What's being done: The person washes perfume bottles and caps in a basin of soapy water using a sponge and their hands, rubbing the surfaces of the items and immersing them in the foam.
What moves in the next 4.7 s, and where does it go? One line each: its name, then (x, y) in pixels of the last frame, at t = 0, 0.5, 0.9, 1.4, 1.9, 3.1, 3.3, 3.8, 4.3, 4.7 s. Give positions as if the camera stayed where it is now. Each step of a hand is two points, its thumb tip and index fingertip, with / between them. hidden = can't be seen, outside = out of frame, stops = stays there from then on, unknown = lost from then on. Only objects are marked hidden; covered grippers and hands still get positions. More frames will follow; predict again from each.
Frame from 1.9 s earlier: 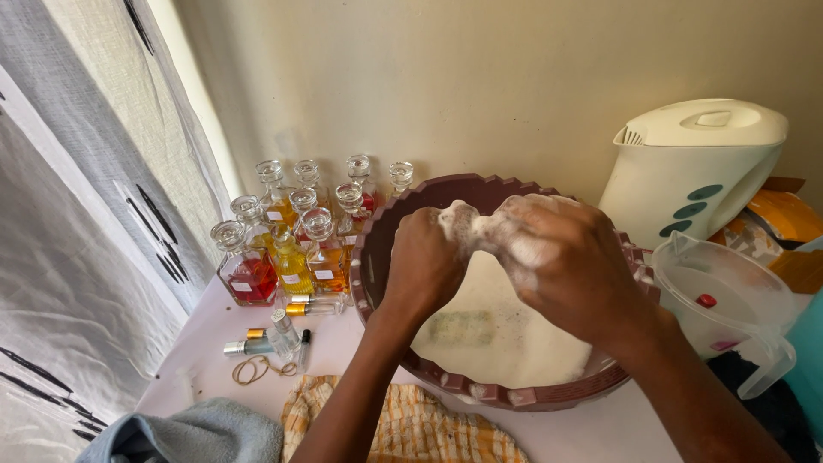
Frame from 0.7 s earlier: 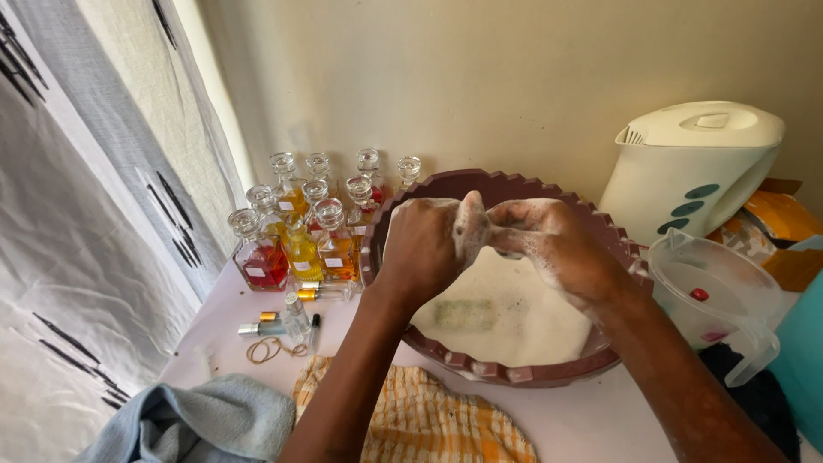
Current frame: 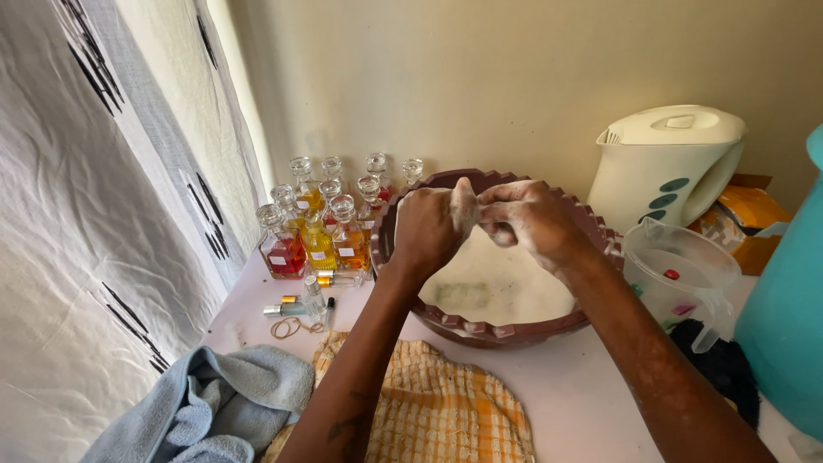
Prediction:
left hand: (468, 190)/(450, 229) (461, 186)/(459, 226) (485, 189)/(462, 231) (471, 196)/(465, 212) (466, 197)/(464, 221) (465, 201)/(451, 232) (477, 210)/(463, 241) (467, 192)/(451, 234) (472, 199)/(463, 235) (459, 208)/(456, 221)
right hand: (482, 215)/(471, 217) (482, 208)/(482, 220) (492, 229)/(488, 227) (486, 201)/(486, 214) (477, 214)/(485, 212) (498, 228)/(501, 221) (504, 218)/(506, 215) (493, 210)/(497, 209) (487, 217)/(495, 208) (467, 238)/(471, 223)

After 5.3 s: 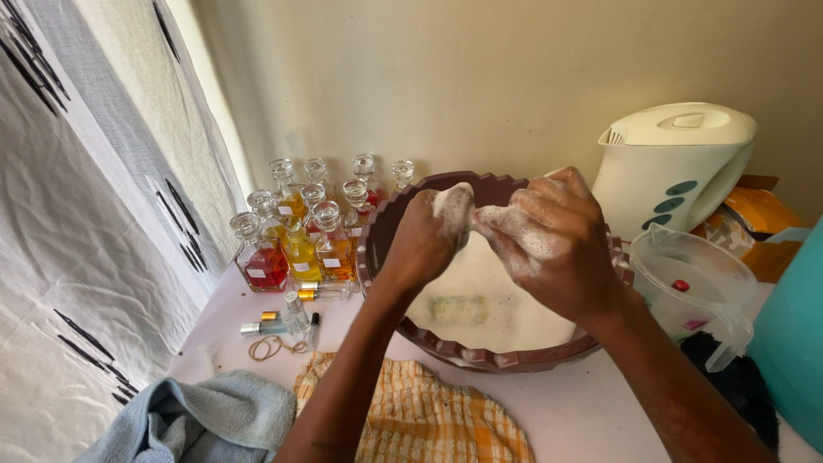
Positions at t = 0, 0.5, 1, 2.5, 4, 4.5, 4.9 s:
small brush with white sponge tip: hidden hidden hidden (463, 246) (549, 178) (563, 176) (554, 175)
slim clear glass perfume vial: hidden hidden hidden (437, 240) (504, 163) (510, 156) (496, 156)
small teal bottle cap: hidden (470, 219) hidden (413, 191) (457, 238) hidden hidden
left hand: (464, 220)/(460, 233) (475, 180)/(452, 245) (464, 195)/(444, 244) (422, 178)/(435, 192) (472, 222)/(475, 201) (445, 250)/(454, 250) (431, 264)/(435, 263)
right hand: (479, 216)/(483, 224) (482, 221)/(485, 213) (477, 225)/(468, 217) (458, 258)/(462, 238) (518, 182)/(506, 207) (523, 174)/(506, 197) (509, 176)/(498, 198)

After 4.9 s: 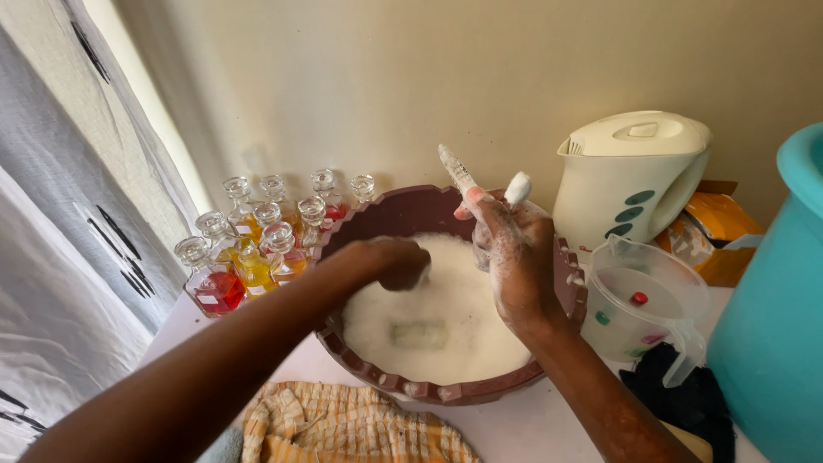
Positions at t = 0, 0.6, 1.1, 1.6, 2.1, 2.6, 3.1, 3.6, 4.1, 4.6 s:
small brush with white sponge tip: (517, 192) (552, 219) (546, 326) (568, 302) (481, 229) (457, 261) (479, 252) hidden hidden hidden
slim clear glass perfume vial: (458, 174) (490, 172) (401, 238) (416, 199) (445, 174) (436, 197) (429, 217) (422, 235) (431, 239) (431, 231)
left hand: (406, 279)/(412, 276) (417, 242)/(426, 237) (601, 251)/(606, 219) (586, 244)/(603, 221) (469, 175)/(484, 204) (395, 293)/(395, 293) (403, 299)/(407, 292) (415, 276)/(414, 254) (429, 276)/(428, 256) (430, 278)/(425, 257)
right hand: (472, 194)/(462, 216) (500, 200)/(485, 217) (516, 232)/(537, 223) (462, 209)/(471, 208) (462, 224)/(463, 219) (466, 277)/(466, 268) (470, 262)/(462, 257) (452, 378)/(426, 345) (497, 313)/(488, 293) (508, 288)/(501, 290)

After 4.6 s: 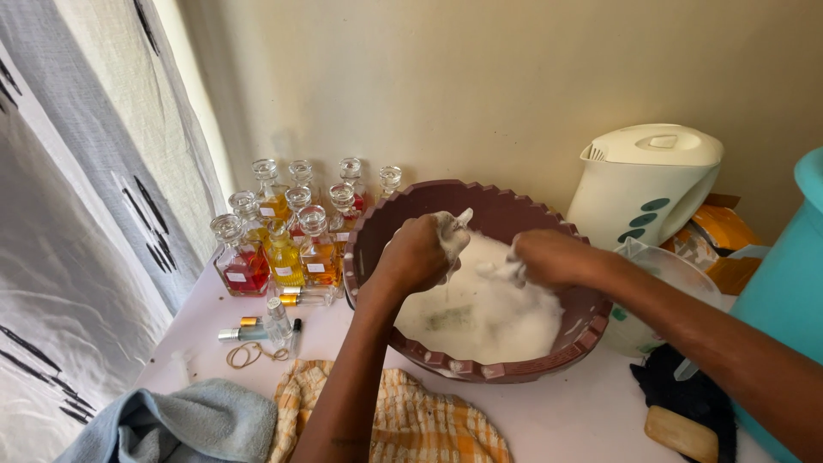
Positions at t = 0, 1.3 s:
left hand: (458, 265)/(453, 245) (465, 240)/(457, 248)
right hand: (526, 280)/(518, 282) (470, 324)/(475, 322)

